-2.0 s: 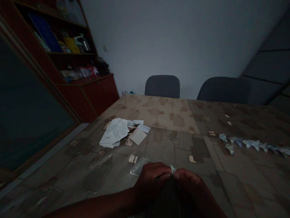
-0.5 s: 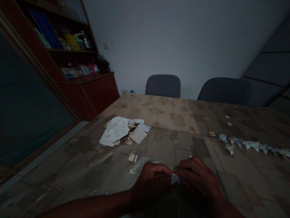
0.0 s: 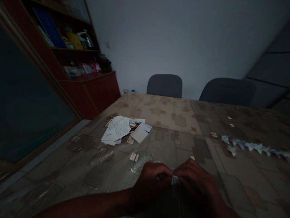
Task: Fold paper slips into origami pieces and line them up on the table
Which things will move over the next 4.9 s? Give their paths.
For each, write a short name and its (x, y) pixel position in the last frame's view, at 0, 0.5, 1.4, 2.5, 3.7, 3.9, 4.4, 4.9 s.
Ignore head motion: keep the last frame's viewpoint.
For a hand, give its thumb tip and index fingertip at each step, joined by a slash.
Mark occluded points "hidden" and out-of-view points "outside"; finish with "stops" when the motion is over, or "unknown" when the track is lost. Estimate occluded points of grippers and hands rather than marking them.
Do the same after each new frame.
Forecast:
small white origami piece: (175, 180) (173, 176) (175, 177) (175, 175) (176, 174) (176, 174) (233, 150) (244, 153)
left hand: (174, 177)/(174, 182) (173, 175)/(173, 180) (172, 176)/(173, 180) (171, 176)/(173, 178) (167, 166)/(169, 164) (167, 165)/(170, 165) (168, 165)/(170, 167) (168, 166)/(170, 168)
right hand: (178, 176)/(175, 182) (181, 181)/(170, 175) (178, 177)/(173, 180) (180, 172)/(178, 177) (179, 171)/(179, 175) (180, 172)/(178, 175) (231, 152)/(230, 150) (242, 153)/(242, 153)

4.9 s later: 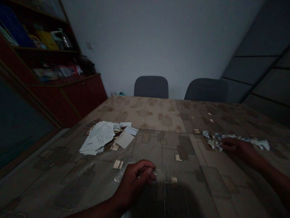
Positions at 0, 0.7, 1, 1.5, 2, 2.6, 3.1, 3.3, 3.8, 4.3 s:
left hand: (153, 169)/(155, 171) (153, 169)/(155, 171) (153, 168)/(155, 171) (153, 169)/(155, 171) (153, 169)/(155, 171) (153, 169)/(155, 171) (129, 139)/(132, 138) (109, 123)/(110, 121) (122, 147)/(126, 132) (127, 146)/(128, 144)
right hand: (220, 145)/(220, 145) (223, 145)/(219, 145) (221, 144)/(218, 145) (221, 145)/(217, 142) (221, 144)/(216, 140) (240, 139)/(237, 138) (165, 184)/(163, 193) (161, 184)/(156, 190) (159, 182)/(154, 187) (159, 182)/(154, 186)

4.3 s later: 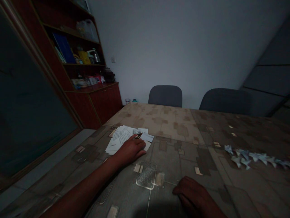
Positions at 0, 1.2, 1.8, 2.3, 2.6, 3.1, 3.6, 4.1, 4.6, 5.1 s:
blue and cream paper square: (146, 146) (173, 181) (182, 187) (181, 184) (181, 183) (180, 182) (179, 182) (179, 182) (182, 183) (182, 183)
left hand: (146, 152)/(146, 149) (174, 187)/(172, 192) (179, 197)/(177, 188) (174, 192)/(173, 190) (173, 188)/(171, 186) outside/(186, 207) outside/(187, 205) outside/(188, 206) outside/(188, 204) outside/(189, 203)
right hand: (180, 193)/(175, 197) (183, 187)/(182, 190) (192, 191)/(191, 195) (190, 191)/(191, 197) (188, 183)/(192, 192) (188, 182)/(192, 190) (187, 181)/(192, 190) (187, 183)/(191, 189) (193, 179)/(197, 190) (192, 186)/(195, 191)

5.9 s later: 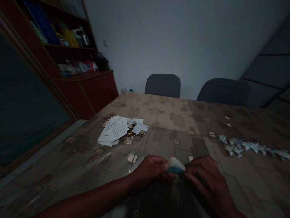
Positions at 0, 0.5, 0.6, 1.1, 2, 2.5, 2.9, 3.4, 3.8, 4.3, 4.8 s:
blue and cream paper square: (175, 167) (177, 168) (176, 167) (176, 170) (177, 170) (177, 170) (178, 170) (178, 172) (176, 168) (175, 167) (177, 173)
left hand: (171, 164)/(173, 175) (173, 172)/(176, 180) (174, 180)/(176, 178) (172, 175)/(169, 186) (173, 175)/(171, 188) (171, 172)/(173, 188) (171, 171)/(174, 189) (173, 172)/(173, 177) (170, 170)/(170, 177) (171, 169)/(169, 178) (172, 175)/(169, 183)
right hand: (185, 172)/(187, 177) (187, 168)/(191, 176) (187, 168)/(190, 177) (183, 171)/(180, 171) (184, 169)/(187, 177) (184, 170)/(187, 177) (183, 168)/(186, 173) (185, 172)/(184, 170) (182, 170)/(184, 175) (184, 167)/(185, 175) (181, 174)/(180, 176)

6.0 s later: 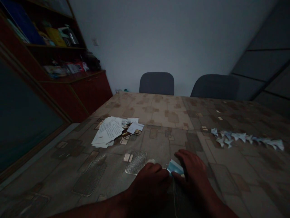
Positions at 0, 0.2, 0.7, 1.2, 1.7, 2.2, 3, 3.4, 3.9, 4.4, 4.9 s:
blue and cream paper square: (175, 168) (175, 170) (174, 169) (173, 169) (173, 170) (173, 170) (172, 170) (171, 170) (171, 176) (179, 174) (174, 175)
left hand: (169, 198)/(169, 183) (169, 199)/(168, 185) (168, 199)/(166, 186) (168, 202)/(167, 182) (161, 200)/(164, 182) (165, 201)/(166, 184) (167, 173)/(166, 176) (167, 170)/(170, 171) (166, 174)/(168, 178) (160, 164)/(164, 166) (164, 171)/(164, 174)
right hand: (177, 170)/(175, 155) (182, 169)/(181, 152) (185, 168)/(183, 154) (186, 167)/(183, 154) (189, 168)/(183, 153) (183, 168)/(181, 152) (179, 175)/(171, 170) (177, 170)/(175, 175) (173, 171)/(177, 181) (182, 164)/(185, 176) (185, 167)/(184, 174)

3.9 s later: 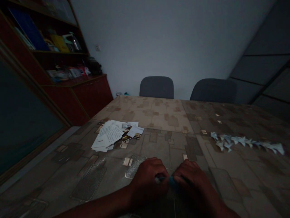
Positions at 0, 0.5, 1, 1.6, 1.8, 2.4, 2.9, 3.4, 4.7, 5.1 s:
blue and cream paper square: (172, 181) (180, 178) (174, 180) (172, 176) (170, 177) (171, 171) (171, 170) (171, 169) (173, 177) (174, 180)
left hand: (166, 179)/(168, 183) (160, 168)/(164, 170) (165, 175)/(164, 178) (165, 167)/(160, 172) (165, 163)/(161, 169) (166, 166)/(163, 171) (166, 167)/(167, 171) (166, 165)/(167, 171) (163, 183)/(170, 164) (165, 176)/(173, 170)
right hand: (174, 175)/(177, 186) (183, 169)/(186, 181) (185, 172)/(184, 179) (182, 176)/(175, 168) (179, 178)/(174, 175) (181, 174)/(178, 178) (183, 173)/(175, 167) (184, 172)/(176, 165) (183, 175)/(180, 179) (182, 177)/(177, 180)

